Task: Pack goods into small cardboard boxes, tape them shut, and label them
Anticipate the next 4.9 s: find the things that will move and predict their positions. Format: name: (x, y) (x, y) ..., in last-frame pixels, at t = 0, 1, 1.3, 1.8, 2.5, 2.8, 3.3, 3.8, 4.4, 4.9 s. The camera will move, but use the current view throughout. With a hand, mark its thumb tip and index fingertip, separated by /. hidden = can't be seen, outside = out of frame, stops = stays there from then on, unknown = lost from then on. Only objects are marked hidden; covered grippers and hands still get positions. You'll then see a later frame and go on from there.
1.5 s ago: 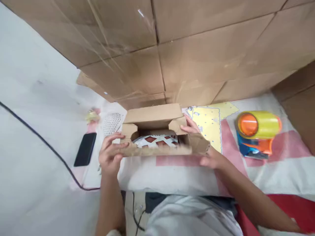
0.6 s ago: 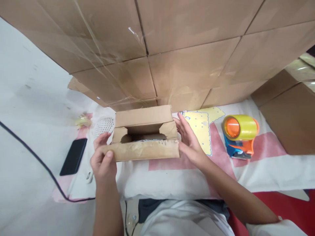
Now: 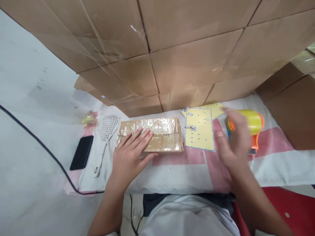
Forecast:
small cardboard box: (151, 136) (138, 125) stops
orange and blue tape dispenser with yellow roll: (248, 128) (231, 122) (217, 122) (216, 125) (225, 119) (229, 116) (229, 118) (238, 114) (225, 116) (229, 118)
strip of clear tape: hidden hidden hidden hidden hidden hidden (220, 150) (224, 146) (213, 147) (218, 145)
left hand: (155, 151)/(155, 133) (224, 134)/(221, 133) (211, 123)/(201, 110) (215, 134)/(210, 106) (217, 134)/(219, 138) (216, 134)/(219, 137) (222, 144)/(223, 148) (225, 153)/(228, 160) (214, 149)/(215, 153) (217, 149)/(217, 153)
right hand: (215, 132)/(224, 110) (240, 108)/(220, 118) (232, 106)/(209, 118) (217, 120)/(202, 121) (227, 111)/(218, 112) (228, 107)/(222, 107) (229, 105)/(226, 110) (240, 102)/(237, 106) (224, 111)/(216, 113) (237, 107)/(225, 108)

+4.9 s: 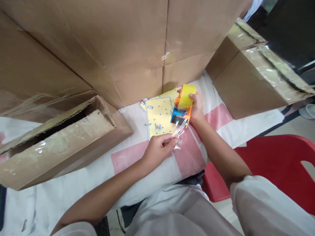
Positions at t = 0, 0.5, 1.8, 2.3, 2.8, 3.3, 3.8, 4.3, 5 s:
small cardboard box: (64, 144) (64, 144) (64, 144) (64, 144) (64, 144) (64, 144) (64, 144) (64, 144) (72, 139)
orange and blue tape dispenser with yellow roll: (184, 104) (184, 106) hidden (164, 108) (174, 99) (187, 94) (179, 103) stops
strip of clear tape: (179, 134) (180, 137) (164, 122) (164, 121) (173, 133) (157, 120) (148, 140) (35, 120) (78, 113)
left hand: (178, 140)/(180, 143) (177, 139)/(180, 140) (166, 120)/(169, 119) (166, 118)/(171, 117) (175, 126)/(180, 126) (160, 123)/(163, 120) (153, 150)/(157, 144) (45, 184)/(20, 174) (37, 164)/(42, 146)
right hand: (188, 91)/(181, 94) (193, 86)/(180, 92) unknown

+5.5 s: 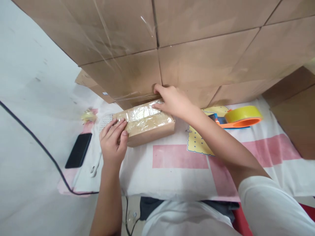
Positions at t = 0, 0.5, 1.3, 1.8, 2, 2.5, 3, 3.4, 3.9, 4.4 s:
small cardboard box: (144, 123) (142, 123) (141, 122) (131, 126) stops
orange and blue tape dispenser with yellow roll: (238, 118) (238, 118) (238, 118) (238, 118) (257, 111) (251, 111) stops
strip of clear tape: (154, 105) (159, 105) (159, 104) hidden hidden hidden hidden hidden (190, 121) (190, 124)
left hand: (124, 132)/(128, 124) (164, 127)/(165, 118) (163, 130)/(169, 126) (187, 136)/(191, 129) (189, 133)/(193, 131) (194, 135)/(197, 131) (194, 135)/(197, 132) (194, 135)/(198, 133) (194, 128)/(190, 119) (186, 125)/(186, 125)
right hand: (156, 105)/(156, 96) (157, 107)/(157, 101) (159, 98)/(161, 102) (212, 118)/(211, 122) (224, 114)/(222, 119) (207, 126)/(203, 129) (200, 116)/(196, 117) (192, 114)/(191, 117) (190, 120)/(187, 117) (190, 126)/(188, 119)

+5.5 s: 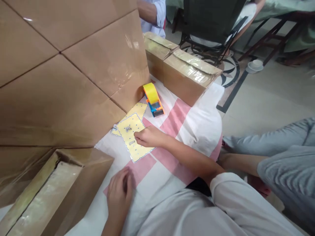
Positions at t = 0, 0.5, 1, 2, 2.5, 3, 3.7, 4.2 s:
strip of clear tape: (133, 140) (137, 138) hidden hidden hidden hidden (118, 132) (111, 143)
left hand: (130, 177)/(129, 172) (126, 198)/(121, 182) (130, 196)/(121, 179) (134, 195)/(134, 181) unknown
right hand: (136, 139)/(138, 140) (140, 135)/(143, 138) (143, 134)/(145, 139) (114, 132)/(117, 137) (115, 135)/(116, 137) (117, 134)/(120, 138) (119, 131)/(119, 133) (109, 141)/(114, 142)

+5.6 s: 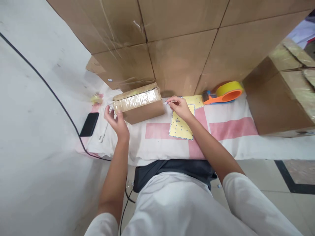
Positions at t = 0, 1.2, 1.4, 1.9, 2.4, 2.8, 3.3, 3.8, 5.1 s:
small cardboard box: (139, 104) (140, 112) stops
strip of clear tape: (166, 102) (178, 121) (178, 120) (182, 116) (179, 108) (180, 110) (180, 113) (179, 113) (164, 115)
left hand: (122, 112)/(112, 107) (118, 107)/(118, 101) (118, 108)/(118, 101) (119, 109)/(119, 102) (118, 109)/(119, 104) (133, 127)/(127, 125) (179, 113)/(179, 113) (178, 113)/(179, 114) (136, 111)/(132, 104)
right hand: (167, 103)/(166, 104) (180, 120)/(179, 121) (182, 120)/(181, 122) (185, 115)/(184, 117) (180, 107)/(180, 110) (181, 108)/(181, 112) (182, 111)/(183, 115) (182, 112)/(181, 115) (165, 116)/(165, 118)

